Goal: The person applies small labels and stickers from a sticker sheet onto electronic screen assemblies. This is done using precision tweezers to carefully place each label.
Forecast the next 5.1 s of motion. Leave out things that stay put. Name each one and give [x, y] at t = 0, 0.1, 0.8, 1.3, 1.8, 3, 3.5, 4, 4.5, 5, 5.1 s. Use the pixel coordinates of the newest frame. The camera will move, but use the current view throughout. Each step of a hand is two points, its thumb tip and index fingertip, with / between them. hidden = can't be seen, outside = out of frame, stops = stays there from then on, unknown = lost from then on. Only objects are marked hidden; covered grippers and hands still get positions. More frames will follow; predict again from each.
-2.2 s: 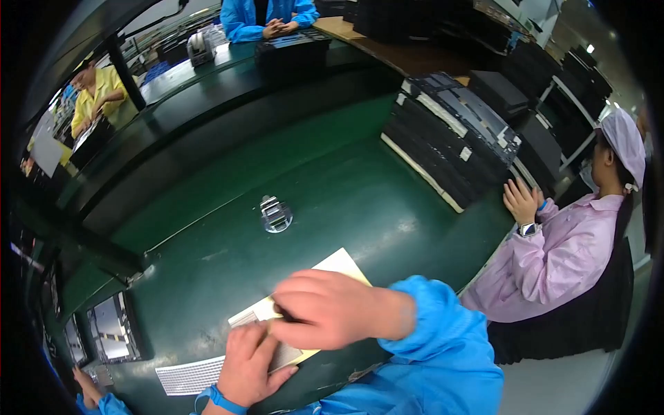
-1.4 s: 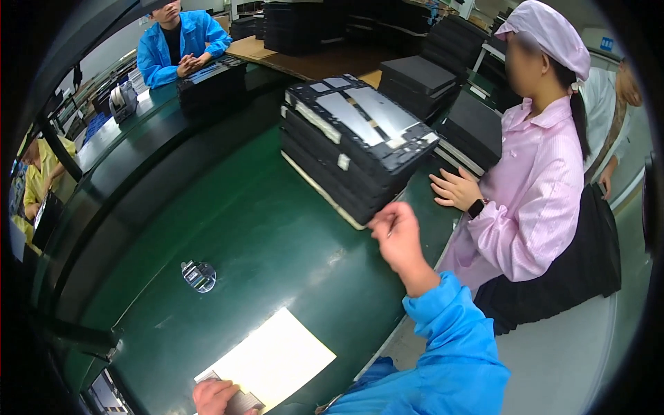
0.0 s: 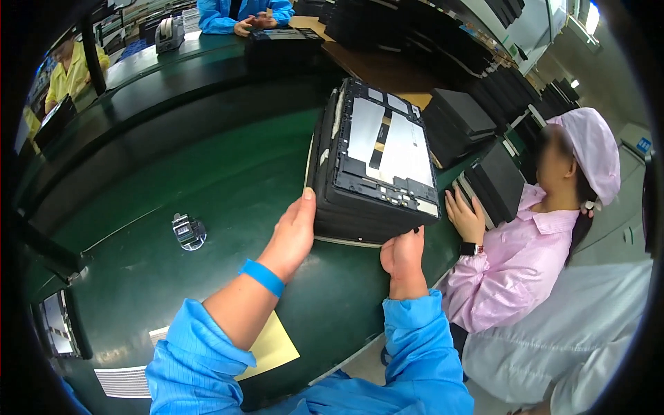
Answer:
black and silver screen assembly: [384, 145] [381, 151] [329, 172] [314, 156] [100, 279] [106, 282] stops
short stack of screen assemblies: [358, 205] [356, 213] [269, 188] [234, 185] [127, 354] [136, 352] stops
stack of screen assemblies on foam pad: [358, 223] [358, 230] [294, 210] stops
left hand: [308, 189]/[312, 198] [303, 207]/[307, 212] [326, 239]/[276, 211] [298, 300]/[223, 191] [97, 334]/[97, 300] [93, 324]/[90, 307] unknown
right hand: [404, 212]/[407, 202] [402, 216]/[405, 203] [431, 207]/[410, 189] [454, 251]/[440, 189] [147, 312]/[153, 270] [202, 238]/[195, 215] [202, 238]/[197, 214] [201, 237]/[201, 213] [200, 233]/[203, 207] [201, 233]/[201, 207] [207, 227]/[204, 202]

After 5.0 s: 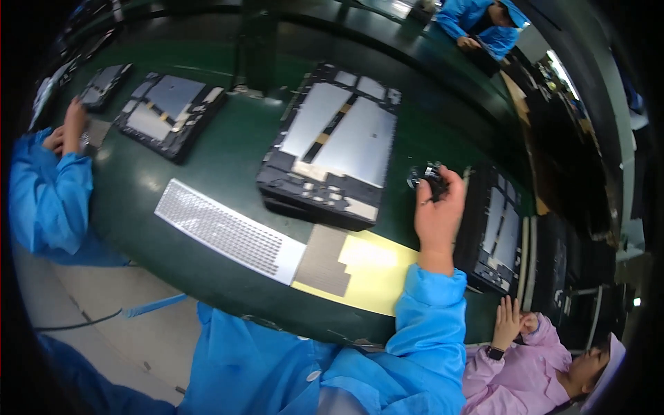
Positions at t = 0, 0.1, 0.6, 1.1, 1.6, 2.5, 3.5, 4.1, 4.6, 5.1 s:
black tweezers: [442, 189] [443, 185] [451, 185] [497, 291] hidden hidden [425, 265] [394, 261] [393, 269] [395, 268]
left hand: [121, 332]/[78, 154] [86, 351]/[28, 191] unknown
right hand: [422, 182]/[441, 168] [427, 182]/[444, 167] [443, 182]/[458, 167] [456, 293]/[484, 227] [438, 343]/[446, 340] [436, 272]/[440, 261] [435, 260]/[418, 259] [369, 263]/[377, 256] [372, 272]/[378, 264] [373, 272]/[379, 265]

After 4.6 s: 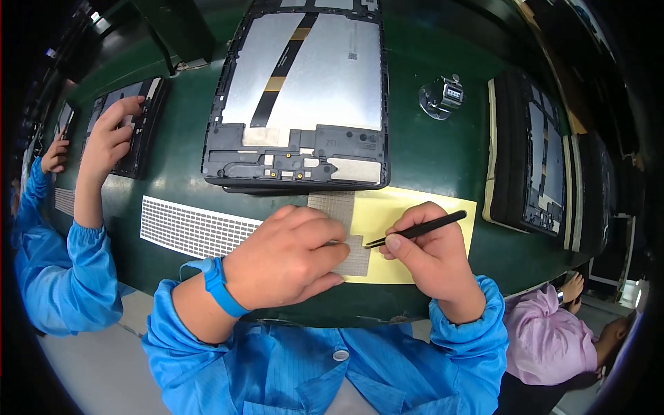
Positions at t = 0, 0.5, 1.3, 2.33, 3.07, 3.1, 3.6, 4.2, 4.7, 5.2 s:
black tweezers: [417, 229] [420, 228] [460, 214] [369, 191] [418, 228] [418, 227] [415, 161] [402, 147] [360, 263] [331, 255]
left hand: [333, 282]/[346, 253] [333, 282]/[346, 254] [295, 246]/[291, 240] [280, 210]/[278, 175] [307, 256]/[263, 174] [305, 256]/[264, 174] [292, 227]/[270, 171] [289, 223]/[276, 170] [241, 240]/[219, 228] [267, 253]/[256, 232]
right hand: [391, 240]/[398, 226] [393, 239]/[400, 227] [431, 220]/[443, 204] [315, 183]/[329, 163] [392, 237]/[400, 227] [392, 235]/[401, 226] [363, 181]/[378, 163] [348, 170]/[359, 151] [324, 275]/[335, 256] [302, 265]/[307, 251]

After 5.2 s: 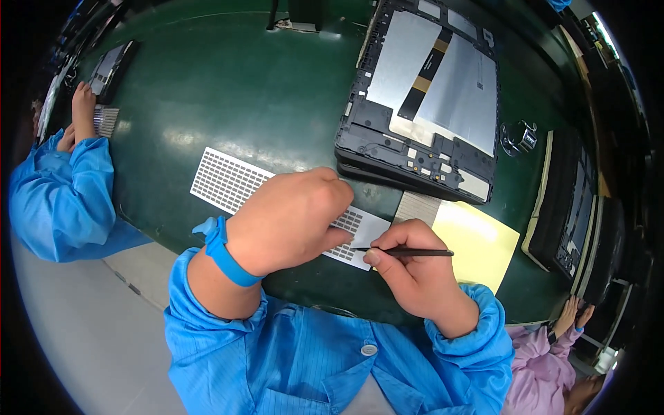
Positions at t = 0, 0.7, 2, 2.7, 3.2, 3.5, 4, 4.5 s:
black tweezers: [407, 252] [417, 245] [404, 264] [522, 201] [496, 194] [483, 223] [572, 214] [497, 189]
left hand: [338, 237]/[334, 213] [336, 242]/[331, 216] [336, 240]/[333, 216] [355, 219]/[347, 188] [355, 214]/[384, 161] unknown
right hand: [375, 256]/[383, 244] [387, 254]/[396, 241] [371, 264]/[380, 255] [470, 196]/[486, 187] [446, 188]/[457, 180] [436, 201]/[452, 194] [544, 184]/[551, 170] [485, 163]/[488, 146]

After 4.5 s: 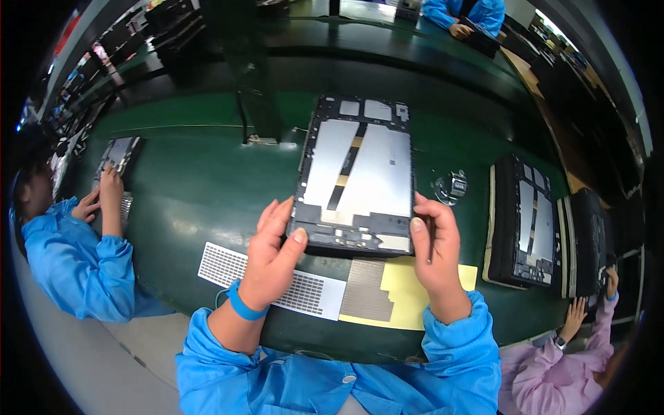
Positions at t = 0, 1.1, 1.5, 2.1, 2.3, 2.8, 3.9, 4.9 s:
black tweezers: [431, 239] [445, 291] [457, 271] [448, 263] [445, 292] [429, 295] [414, 240] [405, 269]
black and silver screen assembly: [358, 171] [187, 176] [190, 171] stops
left hand: [305, 235]/[301, 199] [213, 205]/[211, 188] [213, 204]/[205, 225] outside outside outside outside outside
right hand: [415, 222]/[416, 207] [433, 290]/[425, 279] [453, 263]/[442, 263] [425, 266]/[434, 259] [419, 296]/[427, 290] [403, 303]/[411, 296] [380, 252]/[391, 242] [374, 274]/[386, 263]

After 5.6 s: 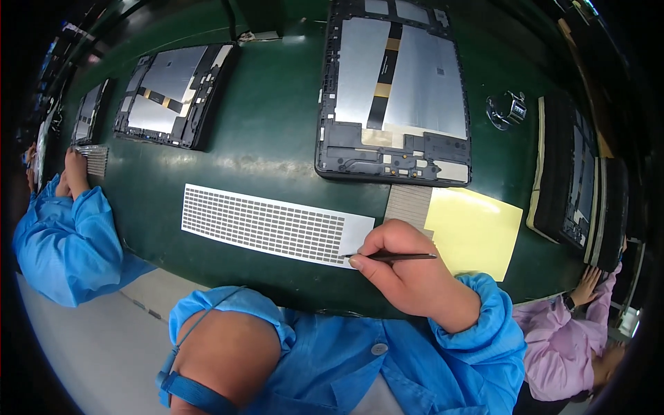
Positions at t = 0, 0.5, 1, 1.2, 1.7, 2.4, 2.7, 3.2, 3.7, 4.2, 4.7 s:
black tweezers: [392, 256] [391, 251] [391, 254] [402, 246] [393, 258] [473, 169] [471, 168] [463, 190] [479, 235] [483, 229] [485, 161]
right hand: [358, 262]/[368, 255] [358, 263]/[366, 254] [359, 264]/[367, 257] [365, 260]/[374, 253] [360, 266]/[367, 258] [429, 177]/[438, 171] [425, 175]/[434, 170] [422, 193]/[433, 186] [458, 236]/[464, 232] [461, 230]/[468, 225] [446, 165]/[457, 157]

